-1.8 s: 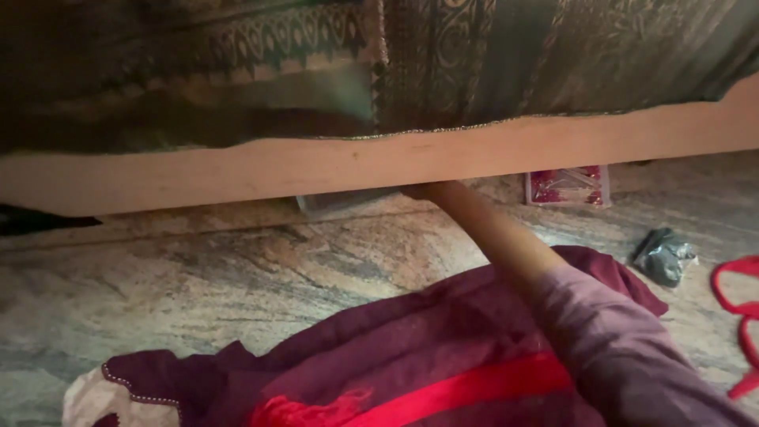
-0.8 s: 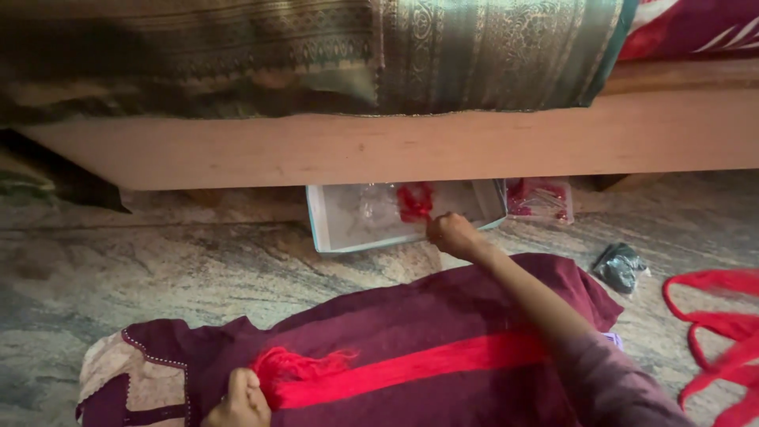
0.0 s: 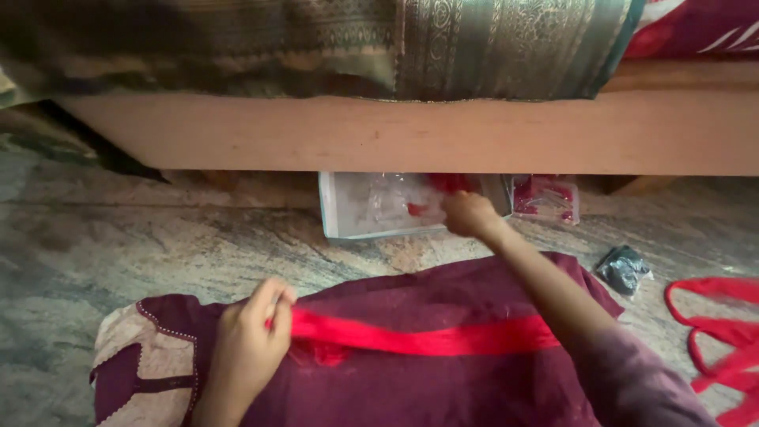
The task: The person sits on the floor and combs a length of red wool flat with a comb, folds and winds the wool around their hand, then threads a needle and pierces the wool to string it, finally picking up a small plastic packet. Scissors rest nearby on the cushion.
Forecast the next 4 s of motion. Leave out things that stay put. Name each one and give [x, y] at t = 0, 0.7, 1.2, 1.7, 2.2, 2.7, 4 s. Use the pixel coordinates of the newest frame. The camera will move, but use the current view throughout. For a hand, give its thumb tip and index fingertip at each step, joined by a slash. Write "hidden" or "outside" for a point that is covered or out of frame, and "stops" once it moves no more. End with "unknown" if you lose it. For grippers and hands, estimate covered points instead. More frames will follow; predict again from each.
long red wool bundle: [397, 340] [342, 250] [463, 222] [488, 233] [446, 300] [458, 337] [453, 334]
purple plastic comb: outside outside outside outside outside outside [733, 314]
left hand: [285, 300]/[288, 296] [238, 193]/[236, 186] [444, 149]/[500, 192] [443, 51]/[460, 78] [332, 246]/[334, 258] [346, 306]/[352, 314] [355, 321]/[350, 330]
right hand: [441, 220]/[436, 209] [482, 291]/[460, 282] [489, 173]/[464, 175] [529, 192]/[506, 151] [576, 309]/[568, 315] [603, 321]/[591, 316] [659, 326]/[666, 307]

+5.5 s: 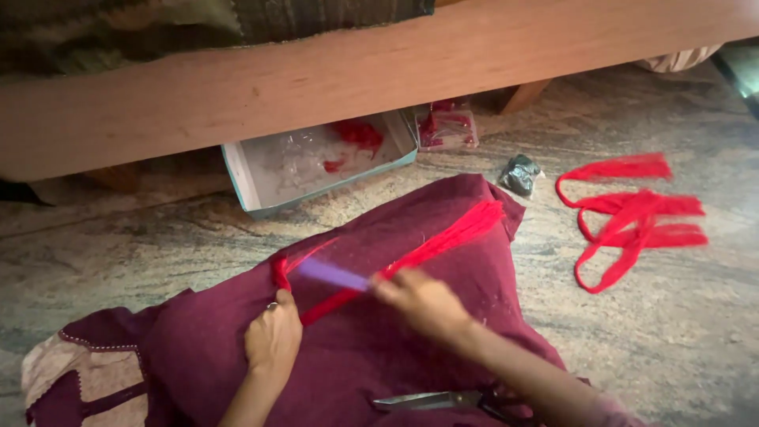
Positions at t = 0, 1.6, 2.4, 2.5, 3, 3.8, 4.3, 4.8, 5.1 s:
purple plastic comb: [336, 276] [387, 287] [470, 251] [489, 250] [529, 224] [471, 205] [494, 190] [493, 191] [502, 195]
right hand: [417, 282]/[395, 267] [463, 312]/[445, 299] [513, 296]/[504, 267] [522, 292]/[517, 268] [523, 261]/[524, 249] [505, 243]/[509, 226] [510, 226]/[512, 218] [525, 228]/[526, 194] [510, 232]/[519, 198]

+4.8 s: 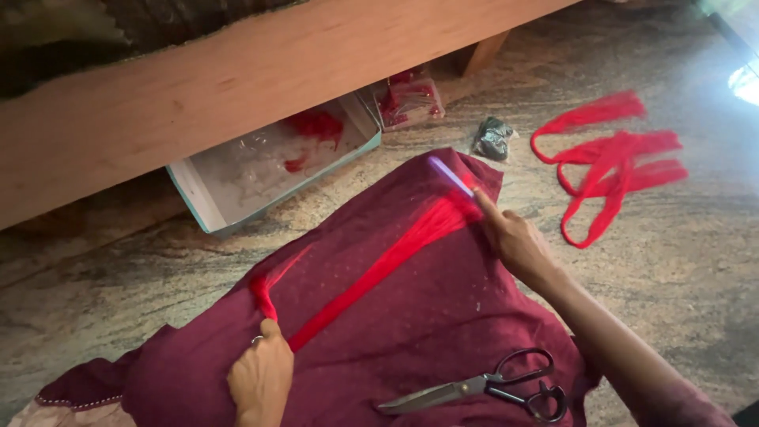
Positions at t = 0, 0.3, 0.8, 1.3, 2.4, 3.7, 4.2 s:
long red wool bundle: [362, 285] [357, 285] [354, 288] [348, 293] [353, 291] [346, 293] [349, 298]
purple plastic comb: [455, 180] [465, 182] [458, 177] [457, 182] [321, 333] [433, 244] [431, 227]
left hand: [268, 333]/[267, 345] [256, 337]/[255, 346] [253, 340]/[251, 348] [244, 343]/[244, 355] stops
right hand: [494, 212]/[490, 177] [480, 219]/[484, 182] [479, 221]/[480, 186] [486, 227]/[487, 194] [400, 333]/[381, 319] [484, 303]/[454, 267] [471, 286]/[448, 244]

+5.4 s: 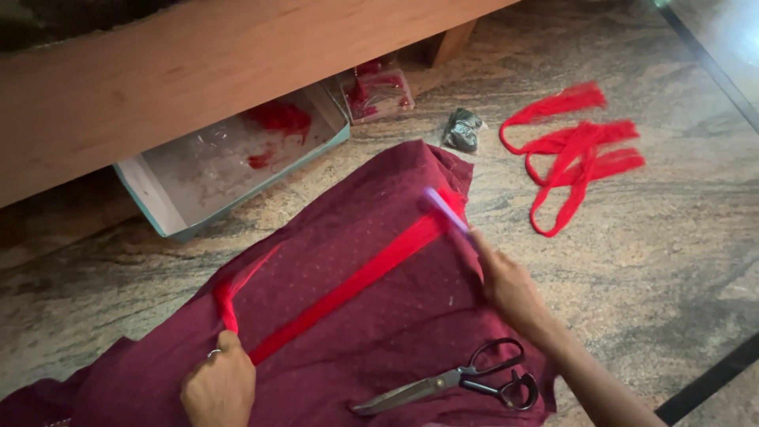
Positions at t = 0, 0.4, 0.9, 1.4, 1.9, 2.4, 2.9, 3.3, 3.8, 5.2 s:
purple plastic comb: [451, 215] [456, 211] [501, 200] [517, 200] [388, 254] [358, 278] [449, 262] [478, 242] [359, 304] [452, 193]
right hand: [480, 267]/[473, 229] [483, 259]/[477, 223] [498, 255]/[505, 215] [502, 257]/[506, 214] [438, 316]/[428, 287] [412, 335]/[396, 309] [450, 322]/[452, 294] [471, 295]/[468, 273] [436, 333]/[414, 301] [459, 239]/[457, 210]

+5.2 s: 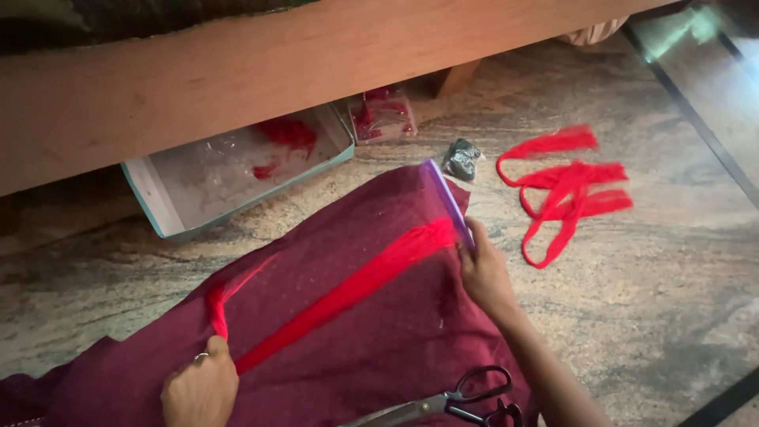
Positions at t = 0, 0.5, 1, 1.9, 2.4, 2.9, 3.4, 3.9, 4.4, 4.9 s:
purple plastic comb: [449, 205] [467, 175] [468, 174] [459, 180] [440, 194] [453, 225] [346, 311] [414, 253] [363, 271] [466, 222]
left hand: [217, 352]/[213, 363] [221, 353]/[218, 362] [219, 356]/[219, 367] [218, 356]/[219, 369] [216, 357]/[214, 371] [208, 364]/[210, 374] [210, 364]/[210, 369] [206, 366]/[206, 367] [208, 363]/[207, 365] [203, 367]/[203, 363]
right hand: [455, 250]/[454, 222] [464, 225]/[463, 201] [473, 223]/[468, 196] [466, 226]/[465, 198] [468, 232]/[463, 211] [481, 262]/[477, 241] [423, 337]/[399, 315] [465, 286]/[455, 264] [427, 303]/[399, 274] [476, 248]/[478, 237]

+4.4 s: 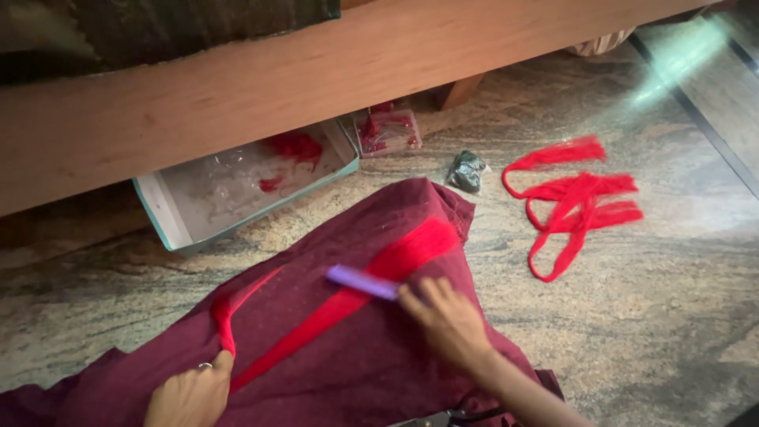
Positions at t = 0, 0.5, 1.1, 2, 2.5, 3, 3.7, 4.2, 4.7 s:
long red wool bundle: [332, 310] [330, 312] [305, 324] [302, 329] [280, 342] [254, 358] [265, 350] [272, 350] [274, 357]
purple plastic comb: [365, 282] [470, 234] [471, 253] [471, 253] [471, 253] [471, 253] [471, 253] [471, 253] hidden
black-handled metal scissors: [439, 420] [439, 420] [462, 415] [488, 296] [499, 290] [459, 417] [476, 398] [476, 398] hidden
small red wool tuft: hidden hidden hidden hidden [439, 230] [439, 230] [447, 231] [452, 231] [340, 156]
left hand: [213, 369]/[211, 372] [208, 373]/[208, 370] [170, 393]/[168, 387] [179, 390]/[169, 395] [144, 385]/[133, 390] outside/[9, 420] [76, 417]/outside [84, 420]/outside [88, 409]/outside
right hand: [430, 315]/[402, 286] [482, 260]/[484, 249] [515, 423]/[506, 410] [500, 319]/[497, 331] [520, 318]/[524, 330] [484, 391]/[462, 378] [452, 258]/[428, 231] [456, 229]/[450, 226] [348, 157]/[346, 151]

